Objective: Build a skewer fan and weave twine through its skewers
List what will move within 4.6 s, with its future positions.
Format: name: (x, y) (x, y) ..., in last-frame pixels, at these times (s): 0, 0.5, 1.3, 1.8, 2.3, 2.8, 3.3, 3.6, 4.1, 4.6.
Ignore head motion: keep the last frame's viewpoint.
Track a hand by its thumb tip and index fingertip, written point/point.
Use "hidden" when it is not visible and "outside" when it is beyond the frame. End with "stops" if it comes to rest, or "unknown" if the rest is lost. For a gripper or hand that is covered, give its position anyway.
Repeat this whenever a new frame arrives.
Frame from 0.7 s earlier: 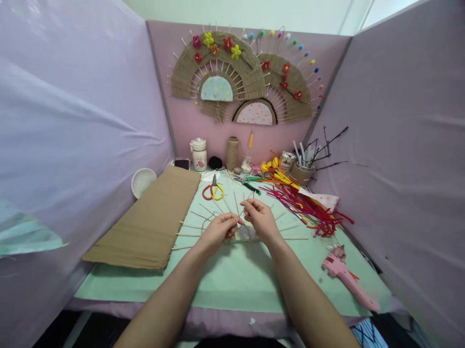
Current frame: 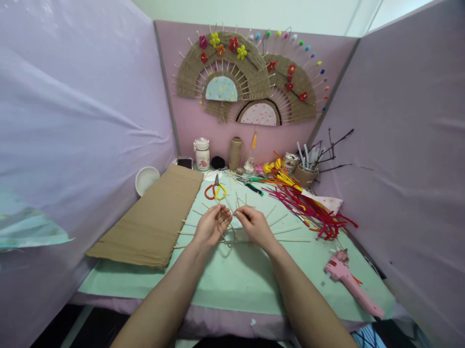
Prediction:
length of jute twine: (226, 232) (226, 231) (237, 244) (236, 241) (237, 241) (237, 241) (233, 218) (230, 221) (228, 223) (236, 224)
left hand: (223, 206)/(223, 206) (225, 205)/(225, 207) (237, 213)/(234, 217) (239, 210)/(240, 216) (241, 212)/(242, 220) (243, 212)/(243, 221) (237, 208)/(236, 218) (224, 201)/(226, 207) (222, 199)/(225, 204) (240, 214)/(239, 221)
right hand: (237, 212)/(235, 217) (232, 233)/(233, 239) (229, 225)/(225, 225) (240, 209)/(240, 211) (241, 208)/(240, 210) (242, 209)/(237, 209) (254, 201)/(250, 201) (248, 204)/(245, 205) (234, 214)/(235, 220) (240, 214)/(238, 214)

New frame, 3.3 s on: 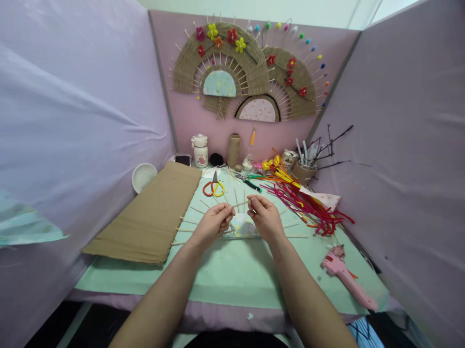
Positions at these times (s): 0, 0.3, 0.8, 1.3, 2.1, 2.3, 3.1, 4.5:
length of jute twine: (231, 215) (228, 218) (225, 219) (234, 221) (230, 231) (231, 231) (237, 215) (219, 219)
left hand: (234, 205)/(234, 215) (222, 198)/(224, 204) (220, 195)/(223, 201) (238, 210)/(237, 217) (238, 214)/(236, 219) (240, 216)/(241, 223) (240, 213)/(239, 222) (215, 196)/(212, 203)
right hand: (251, 198)/(248, 198) (246, 200)/(243, 201) (232, 211)/(232, 217) (238, 211)/(235, 210) (239, 210)/(239, 214) (239, 209)/(240, 210) (252, 197)/(251, 200) (223, 219)/(224, 225)

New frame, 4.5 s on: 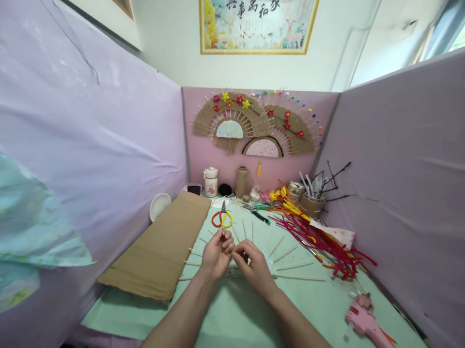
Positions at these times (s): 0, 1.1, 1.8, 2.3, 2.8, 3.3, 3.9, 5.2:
length of jute twine: (230, 251) (242, 257) (244, 259) (246, 254) (247, 251) (246, 255) (248, 262) (248, 255)
left hand: (226, 227)/(223, 235) (242, 237)/(241, 246) (244, 239)/(243, 246) (246, 239)/(246, 249) (248, 240)/(246, 250) (247, 239)/(245, 252) (251, 244)/(252, 254) (249, 244)/(249, 257)
right hand: (234, 252)/(234, 258) (244, 243)/(242, 245) (245, 242)/(246, 248) (251, 235)/(247, 238) (248, 244)/(244, 236) (247, 243)/(248, 242) (250, 239)/(251, 241) (251, 239)/(251, 242)

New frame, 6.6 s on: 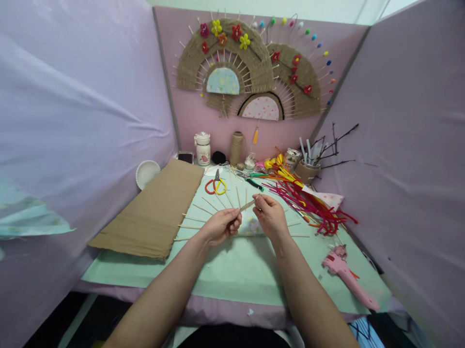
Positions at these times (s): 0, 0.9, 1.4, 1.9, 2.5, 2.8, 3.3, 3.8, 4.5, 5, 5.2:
length of jute twine: (243, 210) (220, 214) (229, 216) (232, 216) (239, 212) (241, 213) (243, 218) (240, 225) (243, 218) (222, 206) (220, 210)
left hand: (241, 208)/(239, 219) (214, 190)/(214, 204) (226, 200)/(227, 216) (233, 203)/(230, 215) (241, 206)/(240, 218) (243, 207)/(240, 218) (247, 216)/(245, 227) (245, 217)/(238, 227) (246, 213)/(237, 226) (220, 195)/(222, 198) (216, 195)/(218, 197)
right hand: (256, 195)/(253, 196) (226, 218)/(222, 218) (234, 212)/(230, 208) (235, 211)/(234, 214) (243, 203)/(241, 204) (241, 207)/(237, 204) (246, 201)/(244, 204) (251, 198)/(248, 200) (253, 196)/(251, 199) (228, 217)/(226, 212) (226, 225)/(228, 223)

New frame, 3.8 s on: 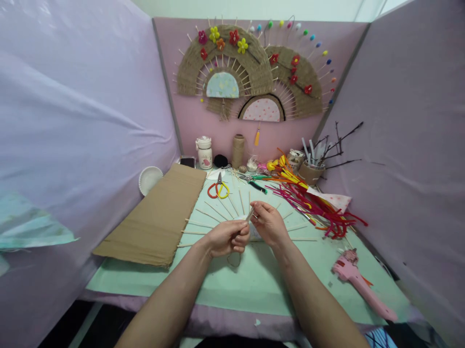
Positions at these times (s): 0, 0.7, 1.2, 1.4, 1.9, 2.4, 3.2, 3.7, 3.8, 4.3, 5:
length of jute twine: (243, 230) (247, 224) (224, 211) (223, 215) (232, 204) (245, 209) (256, 213) (256, 222) (257, 223) (258, 216) (253, 222)
left hand: (248, 222)/(241, 233) (249, 217)/(241, 232) (222, 200)/(225, 203) (219, 200)/(221, 202) (230, 206)/(226, 214) (239, 216)/(231, 225) (248, 222)/(237, 231) (251, 223)/(243, 233) (251, 222)/(250, 232) (244, 212)/(244, 207) (259, 231)/(256, 229)
right hand: (254, 202)/(251, 204) (256, 200)/(254, 203) (231, 223)/(229, 217) (229, 231)/(231, 229) (251, 204)/(252, 203) (256, 201)/(258, 199) (247, 206)/(246, 223) (259, 196)/(253, 221) (262, 195)/(257, 220) (263, 195)/(261, 220) (249, 205)/(246, 226)

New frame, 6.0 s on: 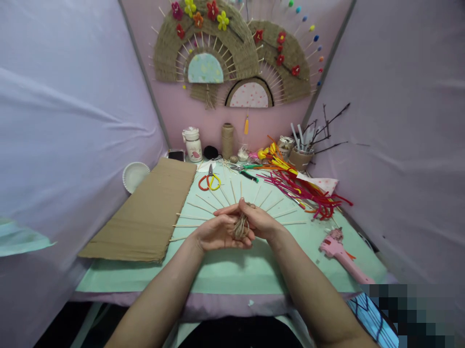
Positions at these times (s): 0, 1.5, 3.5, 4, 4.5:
length of jute twine: (241, 225) (236, 208) (202, 191) (203, 204) (198, 200)
left hand: (239, 221)/(250, 230) (241, 216)/(241, 228) (201, 191)/(204, 198) (198, 195)/(198, 194) (193, 192)/(191, 188)

